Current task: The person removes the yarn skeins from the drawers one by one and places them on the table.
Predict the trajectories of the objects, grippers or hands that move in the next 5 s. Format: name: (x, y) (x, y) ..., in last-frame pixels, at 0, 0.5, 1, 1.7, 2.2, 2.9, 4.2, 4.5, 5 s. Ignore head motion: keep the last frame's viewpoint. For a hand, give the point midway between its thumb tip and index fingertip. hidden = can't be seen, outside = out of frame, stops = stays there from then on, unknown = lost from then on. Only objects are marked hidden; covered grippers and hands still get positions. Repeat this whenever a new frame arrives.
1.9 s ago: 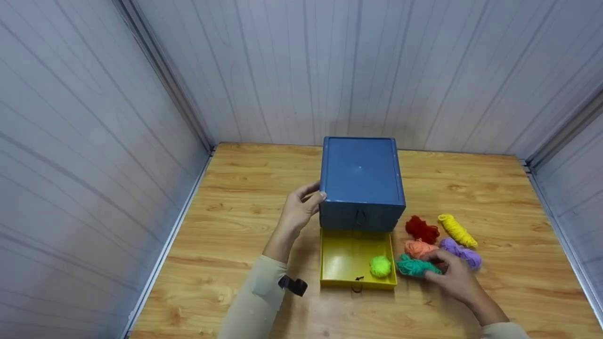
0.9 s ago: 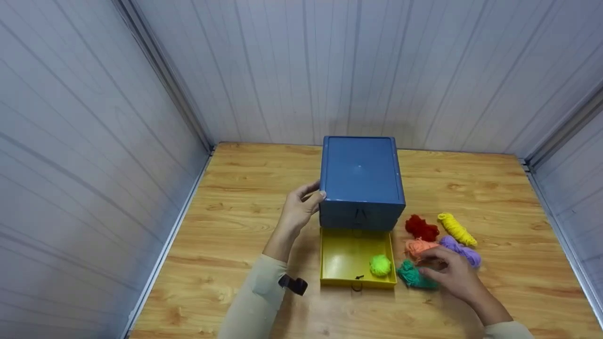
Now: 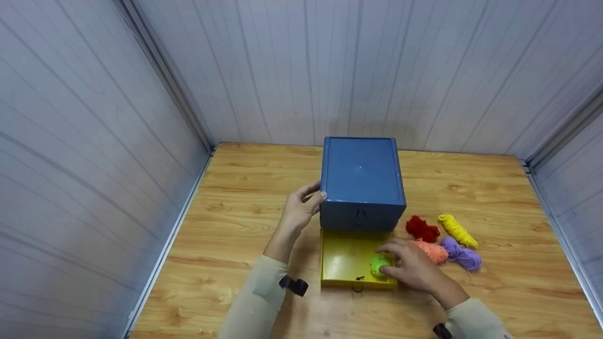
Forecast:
lime green yarn ball: (381, 266) (379, 265) (375, 270) (371, 269) (375, 267) (402, 258) (452, 274) (454, 277) (458, 282)
right hand: (373, 260) (366, 265) (366, 266) (360, 269) (363, 263) (388, 256) (438, 269) (439, 273) (438, 266)

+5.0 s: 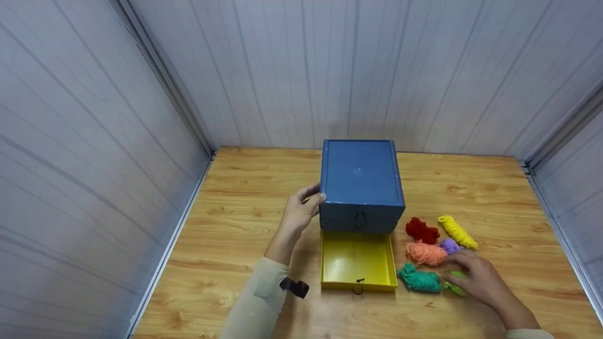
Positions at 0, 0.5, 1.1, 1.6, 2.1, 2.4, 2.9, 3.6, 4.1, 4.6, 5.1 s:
yellow plastic drawer: (358, 262) (358, 262) (358, 262) (358, 262) (358, 262) (358, 262) (358, 262) (357, 259) (358, 252) (357, 246) (357, 242)
right hand: (438, 268) (423, 262) (397, 271) (378, 283) (363, 298) (356, 306) (352, 306) (351, 297) (351, 284) (350, 271) (349, 257)

